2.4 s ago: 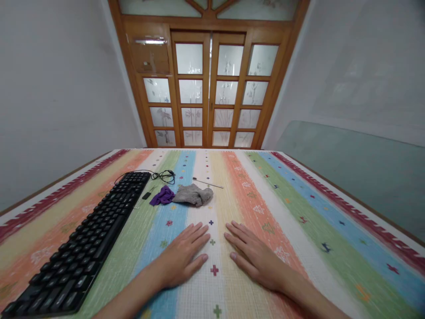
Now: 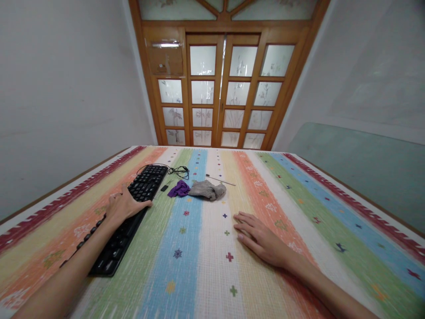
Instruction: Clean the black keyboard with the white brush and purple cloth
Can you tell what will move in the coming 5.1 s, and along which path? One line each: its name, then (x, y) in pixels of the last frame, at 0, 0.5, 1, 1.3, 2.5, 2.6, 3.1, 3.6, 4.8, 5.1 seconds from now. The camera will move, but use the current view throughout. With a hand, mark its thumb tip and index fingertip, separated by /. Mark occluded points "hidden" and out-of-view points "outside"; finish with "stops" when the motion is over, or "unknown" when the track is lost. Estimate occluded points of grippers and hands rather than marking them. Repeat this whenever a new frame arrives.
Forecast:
black wired keyboard: (132, 205) (132, 200) (162, 200) (193, 209) (227, 239) (231, 236) stops
right hand: (240, 237)/(233, 229) (221, 210)/(215, 201) (222, 167)/(231, 156) (275, 168)/(271, 169) (304, 212)/(304, 212) (303, 211)/(306, 208) (289, 210)/(279, 208) (280, 214)/(268, 214) (296, 210)/(280, 214) (295, 210)/(280, 215)

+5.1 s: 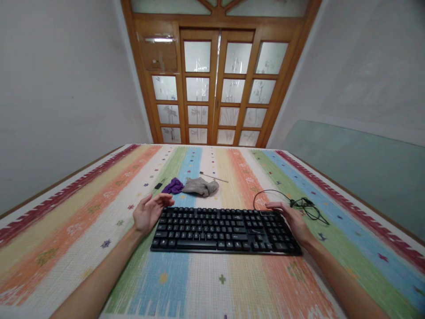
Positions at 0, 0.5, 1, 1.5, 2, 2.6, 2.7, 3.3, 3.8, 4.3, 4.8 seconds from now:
white toothbrush: (214, 178) (214, 178) (214, 178) (214, 178) (214, 178) (214, 178) (214, 178) (213, 176) (220, 173) (176, 201) (180, 210)
left hand: (154, 193)/(170, 197) (152, 198)/(166, 200) (157, 197)/(160, 204) (159, 203)/(164, 199) (159, 204)/(165, 204) (155, 203)/(162, 202) (155, 203)/(161, 202) (158, 205)/(163, 207) (158, 206)/(163, 207) (149, 201)/(156, 201) (157, 204)/(160, 204)
right hand: (281, 203)/(268, 208) (274, 205)/(266, 212) (281, 204)/(273, 212) (284, 204)/(277, 211) (292, 202)/(285, 209) (288, 201)/(283, 208) (285, 200)/(280, 206) (221, 182)/(222, 183) (226, 177)/(224, 179) (194, 198)/(194, 204) (192, 205)/(193, 211)

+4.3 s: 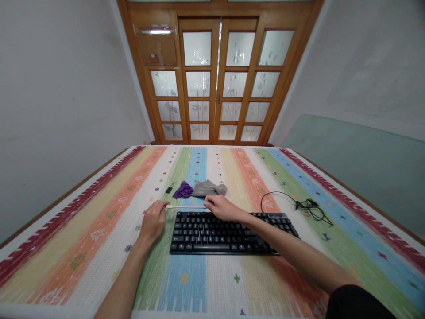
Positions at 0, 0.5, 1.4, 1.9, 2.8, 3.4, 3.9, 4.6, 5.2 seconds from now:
white toothbrush: (189, 206) (192, 214) (194, 214) (200, 214) (228, 214) (251, 216) (274, 219) (293, 213) (208, 211)
left hand: (164, 207)/(170, 206) (171, 210)/(174, 210) (176, 213)/(176, 217) (178, 215)/(180, 215) (179, 215)/(181, 214) (180, 215)/(181, 214) (180, 216)/(181, 214) (179, 217)/(182, 214) (172, 219)/(179, 211)
right hand: (205, 203)/(206, 209) (204, 209)/(205, 215) (207, 212)/(208, 215) (215, 211)/(215, 215) (243, 212)/(244, 218) (266, 215)/(275, 227) (293, 220)/(299, 231) (313, 219)/(319, 232) (223, 217)/(223, 227)

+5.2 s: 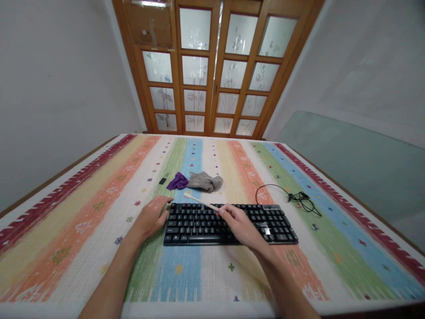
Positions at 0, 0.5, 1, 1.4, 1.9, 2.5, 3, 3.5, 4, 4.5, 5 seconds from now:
white toothbrush: (204, 203) (185, 215) (181, 216) (179, 217) (184, 217) (204, 219) (226, 219) (252, 221) (269, 221) (268, 217) (197, 216)
right hand: (219, 209)/(219, 218) (196, 222)/(196, 231) (187, 224)/(184, 219) (185, 225)/(185, 225) (191, 228)/(191, 224) (211, 231)/(211, 229) (236, 234)/(233, 227) (258, 235)/(255, 230) (278, 237)/(275, 232) (275, 228)/(268, 224) (206, 223)/(209, 230)

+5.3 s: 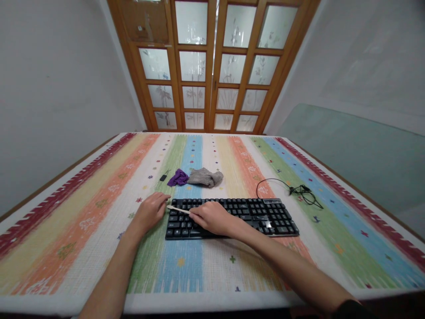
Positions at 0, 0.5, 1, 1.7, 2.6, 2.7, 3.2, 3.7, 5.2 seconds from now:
white toothbrush: (184, 211) (186, 211) (205, 211) (243, 212) (258, 210) (252, 209) (241, 208) (258, 208) (306, 201)
right hand: (190, 216)/(196, 221) (193, 215)/(197, 218) (215, 214)/(219, 219) (254, 217)/(252, 219) (271, 214)/(265, 219) (264, 212)/(259, 219) (251, 209)/(252, 217) (269, 207)/(267, 213) (318, 202)/(319, 207)

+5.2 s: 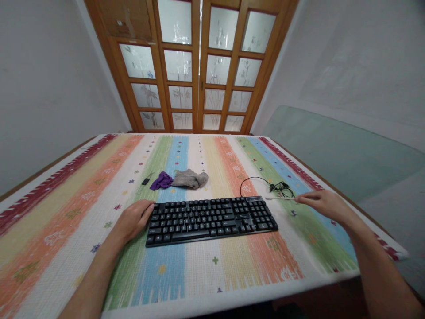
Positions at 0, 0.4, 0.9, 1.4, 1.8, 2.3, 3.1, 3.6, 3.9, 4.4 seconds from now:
white toothbrush: (284, 198) (233, 206) (170, 217) (163, 218) (172, 218) (195, 216) (227, 214) (242, 212) (249, 211) (234, 207)
left hand: (154, 207)/(156, 208) (154, 206)/(156, 208) (149, 205)/(151, 205) (149, 204)/(152, 207) (151, 206)/(153, 210) (156, 210)/(146, 222) stops
right hand: (294, 198)/(296, 202) (245, 204)/(246, 209) (184, 215)/(189, 217) (175, 216)/(180, 218) (185, 216)/(191, 222) (208, 214)/(212, 221) (239, 211)/(244, 219) (253, 210)/(260, 218) (260, 209)/(266, 218) (246, 207)/(252, 214)

